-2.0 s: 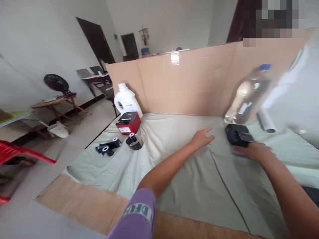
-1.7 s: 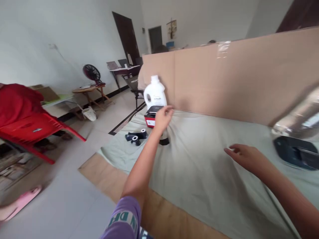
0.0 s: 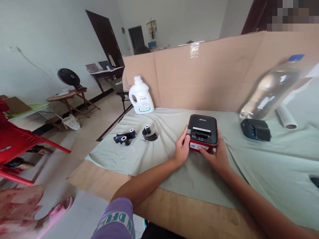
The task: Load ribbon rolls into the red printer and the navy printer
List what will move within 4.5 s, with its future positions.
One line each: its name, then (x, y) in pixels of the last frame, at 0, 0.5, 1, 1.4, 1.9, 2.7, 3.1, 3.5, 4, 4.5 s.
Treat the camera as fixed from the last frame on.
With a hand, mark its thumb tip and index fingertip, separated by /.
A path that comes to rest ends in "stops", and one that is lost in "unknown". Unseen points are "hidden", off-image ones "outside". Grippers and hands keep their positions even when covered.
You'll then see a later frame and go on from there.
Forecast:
red and black printer: (202, 133) (199, 139) (197, 139) stops
left hand: (187, 135)/(187, 126) (186, 140)/(186, 132) (184, 141)/(182, 132) (184, 142)/(183, 132) (184, 142)/(186, 138) (183, 140)/(184, 140) (182, 138)/(182, 142) (181, 137)/(183, 142) (181, 138)/(185, 137) (181, 138)/(186, 133)
right hand: (199, 146)/(216, 129) (198, 151)/(215, 133) (197, 152)/(212, 133) (197, 152)/(211, 133) (197, 152)/(206, 136) (197, 153)/(205, 137) (197, 153)/(205, 138) (197, 153)/(205, 137) (197, 152)/(208, 133) (209, 138)/(213, 123)

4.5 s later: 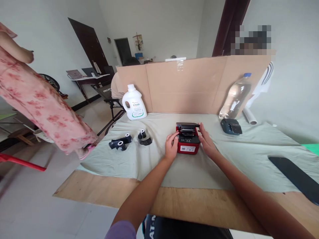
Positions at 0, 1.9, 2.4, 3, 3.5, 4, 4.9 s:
red and black printer: (188, 138) hidden (184, 133) (186, 131) (186, 132) (187, 133) (188, 135)
black ribbon roll: (145, 138) (137, 130) (142, 138) (147, 136) (147, 137) (187, 136) (185, 138)
right hand: (198, 135)/(200, 122) (134, 129)/(131, 126) (128, 134)/(128, 134) (142, 130)/(141, 130) (146, 135)/(145, 132) (188, 127)/(185, 123) (191, 123)/(192, 127)

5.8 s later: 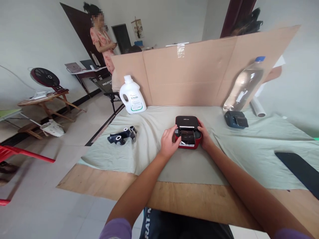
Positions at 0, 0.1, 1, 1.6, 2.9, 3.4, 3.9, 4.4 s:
red and black printer: (188, 132) (187, 132) (187, 132) (188, 132) (137, 114) stops
navy printer: (236, 119) (236, 119) (236, 119) (236, 119) (236, 119) (236, 119) (234, 119) (222, 123)
left hand: (179, 136)/(178, 126) (179, 136)/(177, 125) (178, 136)/(177, 126) (177, 133)/(178, 130) (131, 115)/(133, 111) (154, 123)/(157, 119) (199, 159)/(202, 148) (198, 160)/(201, 150)
right hand: (197, 126)/(194, 118) (198, 126)/(195, 119) (199, 125)/(195, 119) (197, 126)/(194, 119) (137, 119)/(140, 107) (185, 131)/(184, 125) (232, 121)/(246, 116) (215, 125)/(233, 119)

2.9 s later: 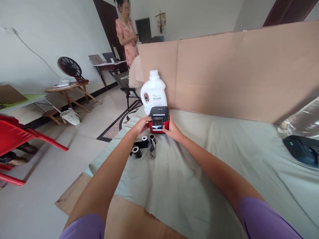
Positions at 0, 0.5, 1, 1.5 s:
navy printer: (303, 150) (303, 150) (303, 149) (284, 152)
left hand: (152, 120)/(154, 115) (187, 141)/(192, 135) (260, 216)/(260, 193) (257, 216)/(257, 196)
right hand: (159, 128)/(164, 112) (226, 157)/(224, 147) (310, 155)/outside (279, 157)/(316, 154)

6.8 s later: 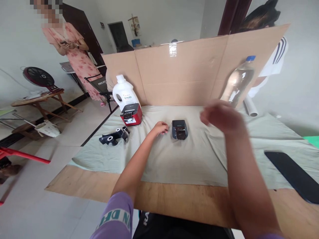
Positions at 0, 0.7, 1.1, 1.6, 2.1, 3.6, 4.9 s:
left hand: (170, 128)/(169, 126) (173, 127)/(172, 129) (174, 127)/(171, 129) (175, 127)/(171, 129) (175, 127)/(170, 129) (171, 126)/(172, 122) (178, 125)/(180, 121)
right hand: (206, 104)/(195, 105) (185, 120)/(188, 114) (185, 120)/(188, 114) (185, 120)/(187, 114) (185, 120)/(187, 115) (185, 120)/(190, 114) (188, 119)/(189, 115)

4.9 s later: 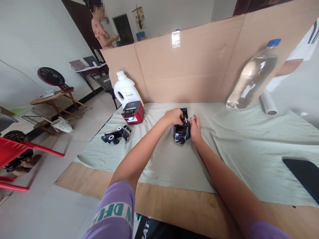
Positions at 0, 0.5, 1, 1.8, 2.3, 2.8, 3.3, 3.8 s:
black ribbon roll: (183, 123) (145, 125) (139, 128) stops
left hand: (180, 125)/(183, 120) (147, 122)/(147, 116) (142, 128)/(142, 124) (119, 118)/(118, 115) unknown

